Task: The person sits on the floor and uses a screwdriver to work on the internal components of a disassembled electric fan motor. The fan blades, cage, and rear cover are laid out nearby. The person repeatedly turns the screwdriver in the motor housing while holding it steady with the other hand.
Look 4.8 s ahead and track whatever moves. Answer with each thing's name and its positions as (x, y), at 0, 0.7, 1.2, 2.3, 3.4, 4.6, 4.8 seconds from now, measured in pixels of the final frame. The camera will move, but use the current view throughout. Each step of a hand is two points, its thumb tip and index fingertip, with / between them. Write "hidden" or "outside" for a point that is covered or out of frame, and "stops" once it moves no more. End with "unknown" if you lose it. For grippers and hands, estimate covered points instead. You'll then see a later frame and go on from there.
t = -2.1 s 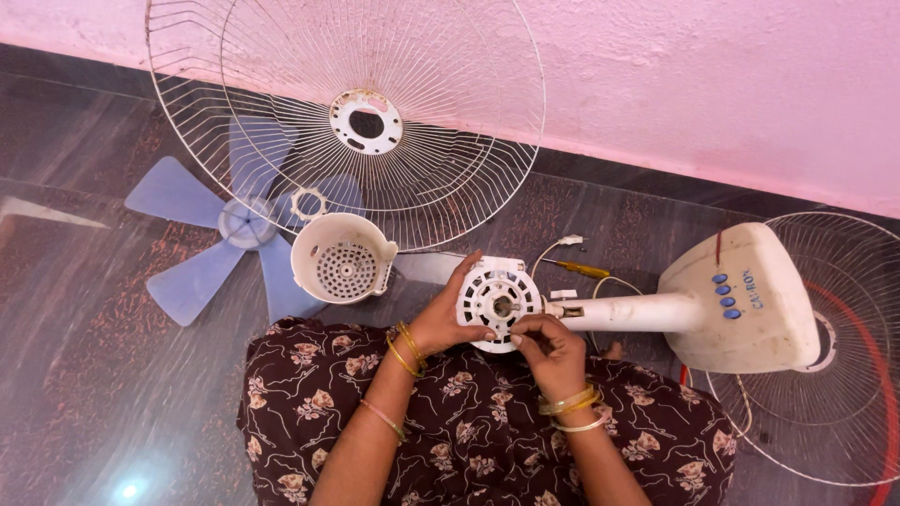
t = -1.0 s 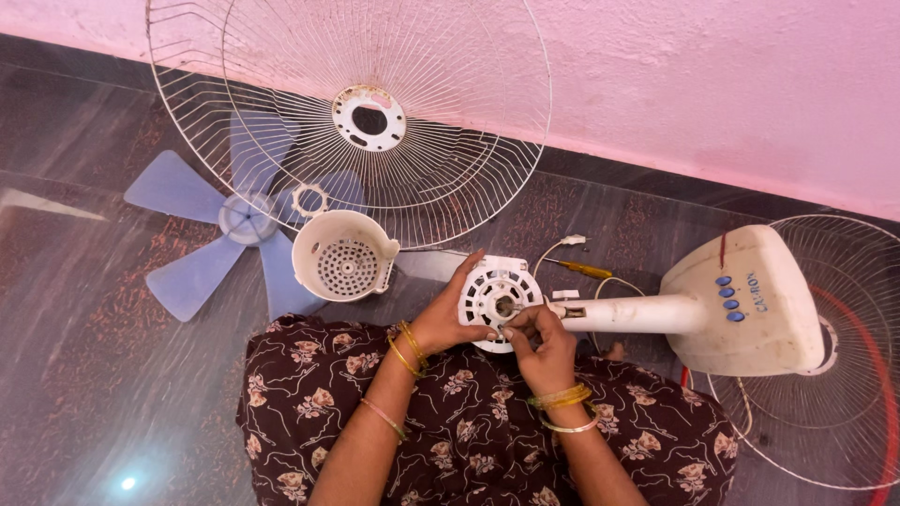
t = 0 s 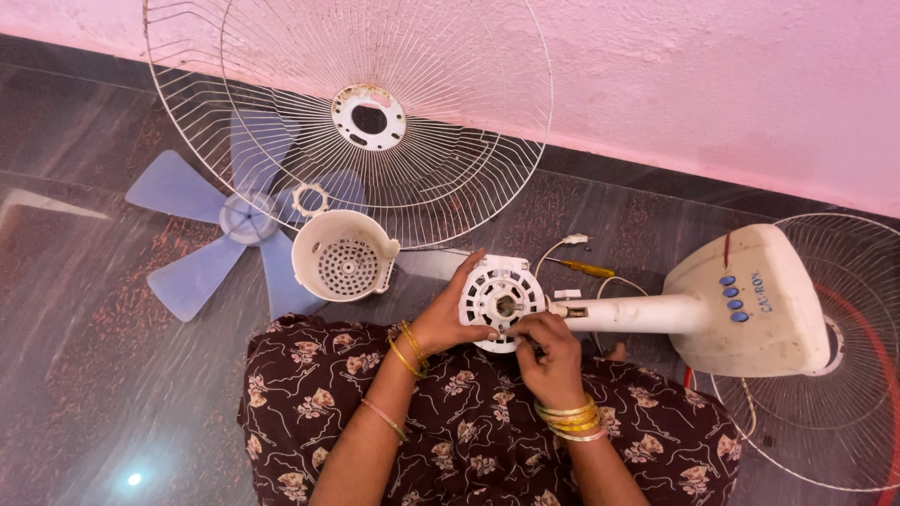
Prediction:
yellow-handled screwdriver: (588, 268) (588, 268) (588, 268) (586, 267) (631, 269) (547, 346) (547, 346)
right hand: (523, 340)/(510, 329) (518, 337)/(507, 324) (520, 337)/(510, 325) (598, 267)/(591, 256) (627, 274)/(637, 260) (552, 359)/(548, 338) (554, 361)/(547, 340)

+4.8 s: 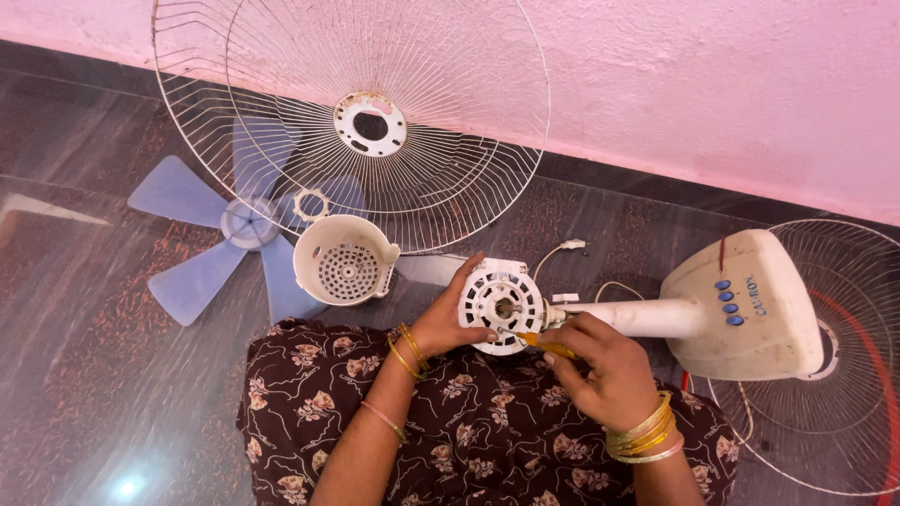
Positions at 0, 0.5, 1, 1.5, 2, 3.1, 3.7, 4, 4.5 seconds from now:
yellow-handled screwdriver: (543, 344) (536, 343) (534, 343) (534, 342) (531, 340) (527, 338) stops

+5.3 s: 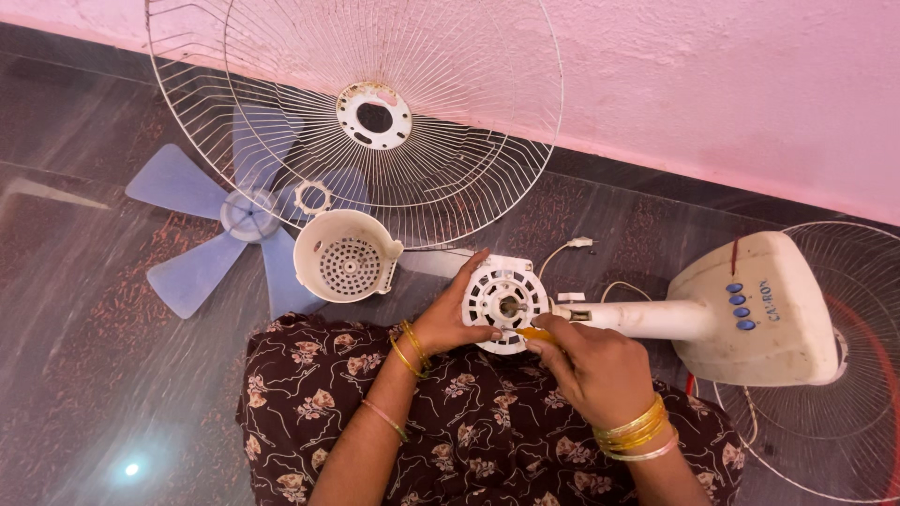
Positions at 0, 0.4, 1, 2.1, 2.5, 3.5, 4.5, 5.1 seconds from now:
right hand: (534, 344)/(541, 317) (533, 347)/(548, 326) (561, 343)/(557, 323) (546, 348)/(552, 325) (536, 348)/(542, 329) (556, 348)/(554, 322) (552, 346)/(547, 322) (546, 347)/(549, 321)

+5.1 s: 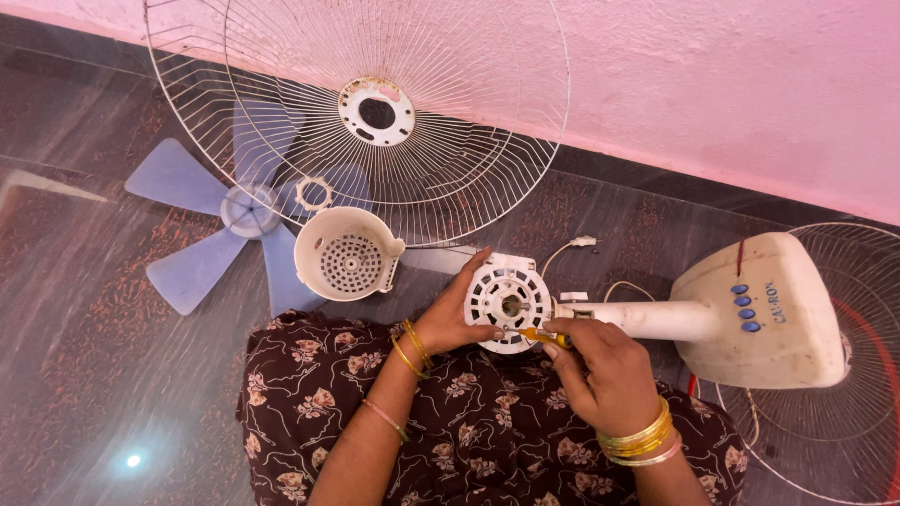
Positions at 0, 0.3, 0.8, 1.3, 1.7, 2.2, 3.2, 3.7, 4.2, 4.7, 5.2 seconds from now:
yellow-handled screwdriver: (543, 336) (541, 336) (538, 336) (537, 341) (534, 339) (534, 338) (564, 340) (568, 334) (561, 330) (575, 332) (564, 329)
left hand: (499, 337)/(489, 248) (499, 337)/(488, 248) (498, 338)/(488, 248) (500, 339)/(488, 249) (500, 338)/(488, 249) (500, 339)/(488, 248) (499, 337)/(488, 250) (499, 339)/(492, 293) (499, 337)/(496, 323) (498, 337)/(501, 327) (497, 338)/(499, 331)
right hand: (549, 349)/(552, 323) (542, 345)/(551, 323) (534, 342)/(556, 328) (545, 357)/(541, 329) (533, 351)/(549, 334) (534, 349)/(538, 329) (591, 337)/(589, 325) (595, 332)/(596, 327) (587, 330)/(587, 323) (607, 333)/(597, 323) (592, 329)/(584, 316)

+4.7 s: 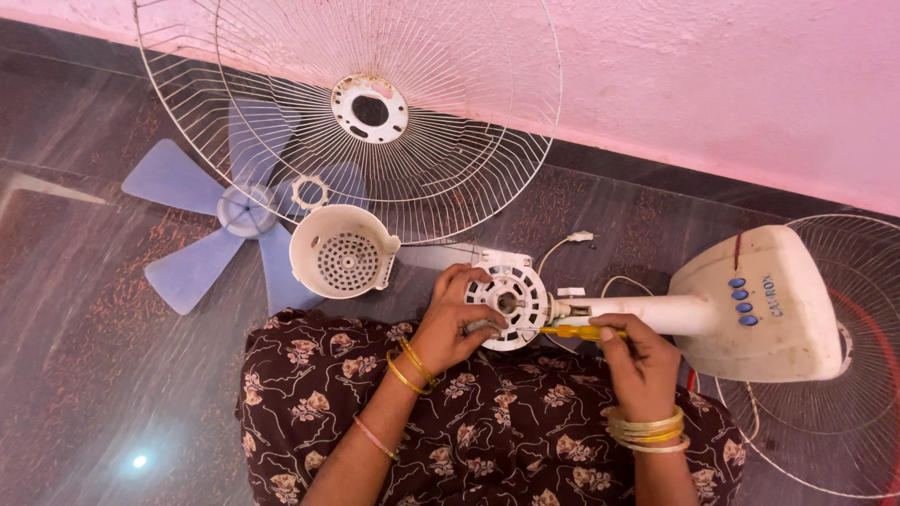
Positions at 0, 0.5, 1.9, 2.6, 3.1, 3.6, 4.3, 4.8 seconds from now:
yellow-handled screwdriver: (575, 332) (563, 329) (531, 332) stops
right hand: (607, 333)/(597, 322) (592, 329)/(583, 316) (548, 343)/(546, 324) (538, 355)/(545, 328) (534, 349)/(533, 311) (521, 346)/(549, 342) (518, 338)/(531, 308) (537, 354)/(536, 332)

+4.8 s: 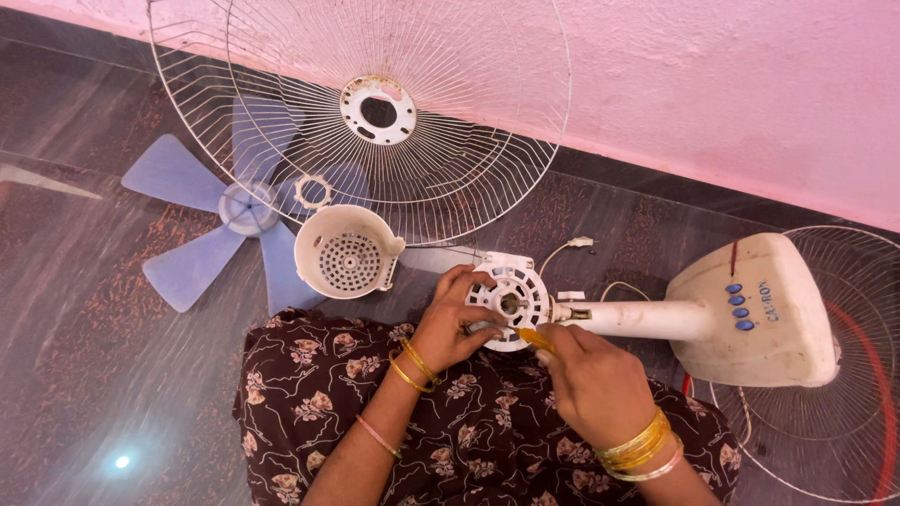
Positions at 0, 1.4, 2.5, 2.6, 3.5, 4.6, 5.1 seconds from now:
left hand: (497, 338)/(503, 325) (499, 340)/(501, 325) (499, 340)/(503, 324) (499, 340)/(502, 325) (499, 340)/(500, 323) (501, 339)/(484, 310) (502, 340)/(484, 311)
right hand: (542, 354)/(541, 332) (535, 347)/(547, 332) (527, 339)/(553, 343) (522, 336)/(555, 349) (528, 349)/(546, 334) (550, 355)/(544, 328) (521, 336)/(550, 332)

